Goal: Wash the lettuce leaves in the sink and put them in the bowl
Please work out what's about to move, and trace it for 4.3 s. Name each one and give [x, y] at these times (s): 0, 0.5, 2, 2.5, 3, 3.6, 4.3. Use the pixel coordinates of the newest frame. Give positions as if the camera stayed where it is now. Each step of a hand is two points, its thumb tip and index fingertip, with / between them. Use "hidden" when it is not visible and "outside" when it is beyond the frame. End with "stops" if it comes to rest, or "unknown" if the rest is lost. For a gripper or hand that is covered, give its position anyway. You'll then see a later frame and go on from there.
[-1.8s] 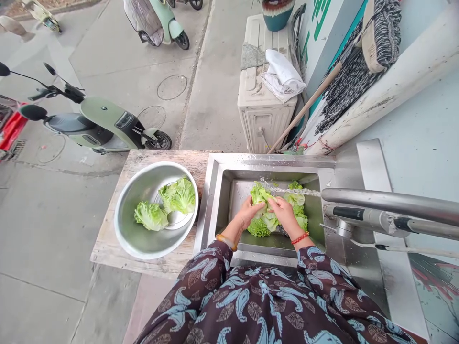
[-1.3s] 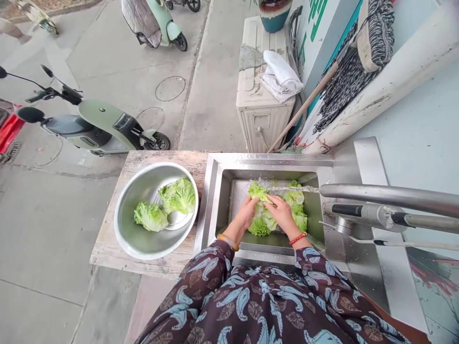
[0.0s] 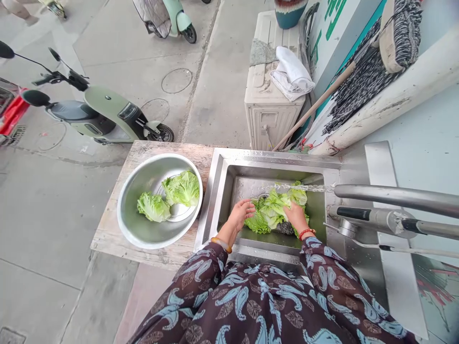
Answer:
ruffled green lettuce leaves: [278, 204] [253, 199] [167, 195] stops
bunch of long lettuce leaves: hidden hidden hidden hidden [278, 187] [235, 195] [243, 195]
left hand: [252, 202]/[251, 201] [260, 202]/[258, 201] [212, 190]/[212, 187] [239, 211]/[239, 203] [276, 191]/[271, 188] [236, 194]/[233, 197] [242, 194]/[236, 195]
right hand: [281, 203]/[285, 207] [256, 219]/[254, 205] [255, 224]/[257, 219] [266, 219]/[270, 223] [292, 186]/[289, 177] [253, 226]/[258, 226] [277, 189]/[282, 185]

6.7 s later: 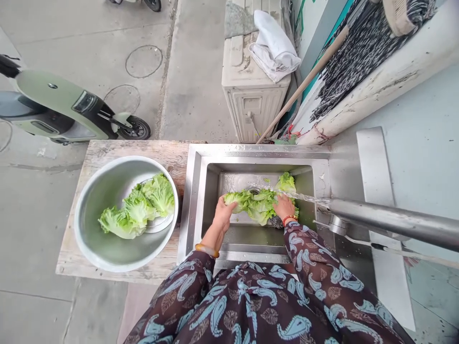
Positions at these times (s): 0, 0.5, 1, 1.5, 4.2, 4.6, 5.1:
bunch of long lettuce leaves: [239, 201] [236, 198] [236, 200] [233, 199] [251, 198] stops
pale green lettuce leaf: hidden [284, 182] [276, 187] [253, 186] hidden hidden hidden
left hand: [238, 201]/[229, 195] [235, 200]/[228, 194] [234, 201]/[228, 195] [233, 202]/[225, 194] [252, 205]/[248, 194] [246, 204]/[244, 196] [245, 204]/[245, 195]
right hand: [275, 202]/[276, 196] [279, 189]/[287, 183] [271, 191]/[272, 192] [251, 197]/[252, 194] [277, 193]/[277, 183] [270, 192]/[267, 191] [270, 196]/[265, 193]

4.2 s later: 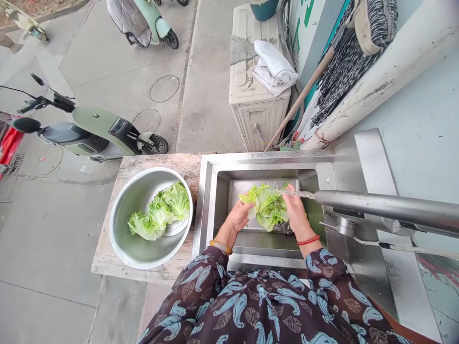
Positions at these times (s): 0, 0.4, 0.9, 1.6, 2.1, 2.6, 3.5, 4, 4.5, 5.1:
bunch of long lettuce leaves: [257, 199] [254, 201] [256, 200] [242, 202] [233, 194] [274, 197] [181, 181] hidden hidden [170, 205]
bunch of curly lettuce leaves: hidden hidden hidden hidden hidden hidden hidden [285, 208] [259, 200] [259, 199]
left hand: [258, 204]/[254, 196] [252, 205]/[250, 198] [251, 204]/[251, 197] [236, 203]/[234, 198] [225, 198]/[221, 185] [273, 202]/[271, 191] [177, 198]/[166, 188] unknown
right hand: [281, 194]/[281, 185] [274, 193]/[272, 193] [274, 197]/[270, 195] [273, 207]/[273, 205] [261, 216]/[262, 210] [281, 209]/[281, 206] [300, 225]/[295, 223] [287, 216]/[289, 214] [266, 198]/[270, 201] [266, 205]/[271, 205]

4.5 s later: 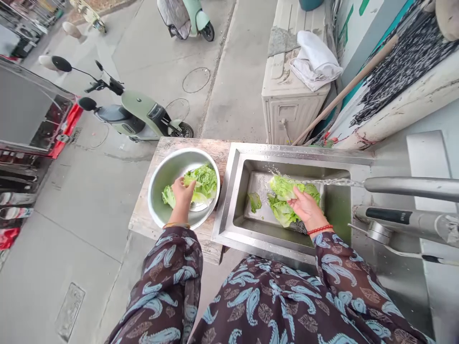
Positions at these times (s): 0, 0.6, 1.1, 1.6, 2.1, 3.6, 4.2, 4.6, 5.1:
bunch of curly lettuce leaves: [285, 188] [286, 187] [275, 187] [266, 193] [269, 189] [262, 189] [253, 194] [253, 196] [252, 200]
small green lettuce leaf: hidden hidden hidden hidden hidden [311, 194] [287, 184] [284, 185] [284, 180]
right hand: [292, 188]/[296, 191] [292, 193]/[296, 195] [310, 212]/[309, 206] [314, 218]/[315, 208] [300, 194]/[298, 183] [301, 207]/[302, 209] [293, 189]/[293, 192] [293, 190]/[293, 193] [295, 189]/[292, 187]

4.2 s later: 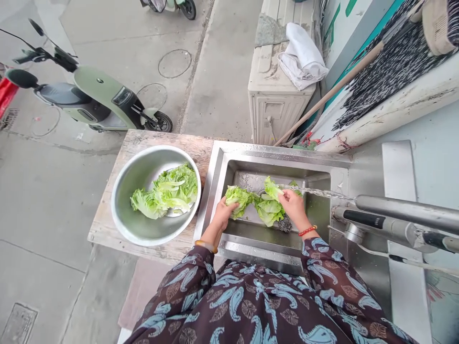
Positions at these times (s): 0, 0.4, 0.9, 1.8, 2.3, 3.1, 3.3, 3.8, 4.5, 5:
bunch of curly lettuce leaves: [238, 200] [238, 202] [237, 206] [251, 195] [274, 190] [271, 196] [254, 195] [184, 182] stops
left hand: [241, 203]/[236, 196] [241, 206]/[235, 199] [239, 211]/[234, 203] [254, 203]/[248, 197] [279, 202]/[272, 191] [264, 202]/[271, 194] [247, 206]/[248, 194] [186, 187]/[184, 192] [194, 184]/[195, 176] [235, 201]/[234, 194]
right hand: [279, 194]/[279, 197] [279, 196]/[279, 198] [280, 194]/[277, 191] [255, 211]/[258, 199] [274, 208]/[277, 202] [295, 217]/[295, 212] [289, 216]/[290, 211] [285, 209]/[286, 206] unknown

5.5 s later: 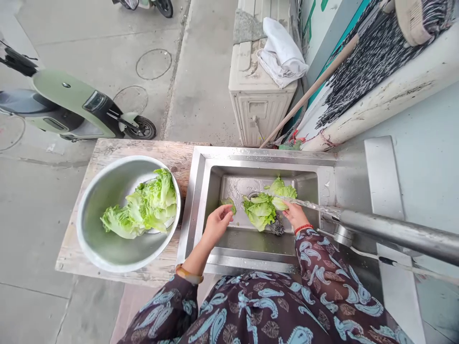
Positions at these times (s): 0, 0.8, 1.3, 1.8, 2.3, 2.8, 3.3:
pale round lettuce leaves: [280, 199] [252, 190] [240, 198] [238, 204] [247, 201] [240, 204] [234, 208]
left hand: [235, 212]/[234, 207] [250, 191]/[255, 193] [243, 198]/[242, 198] [242, 203]/[239, 202] [250, 200]/[244, 198] unknown
right hand: [282, 198]/[284, 202] [251, 210]/[252, 198] [264, 202]/[263, 198] [279, 195]/[281, 197] [258, 207]/[260, 209] [258, 211]/[257, 209] unknown

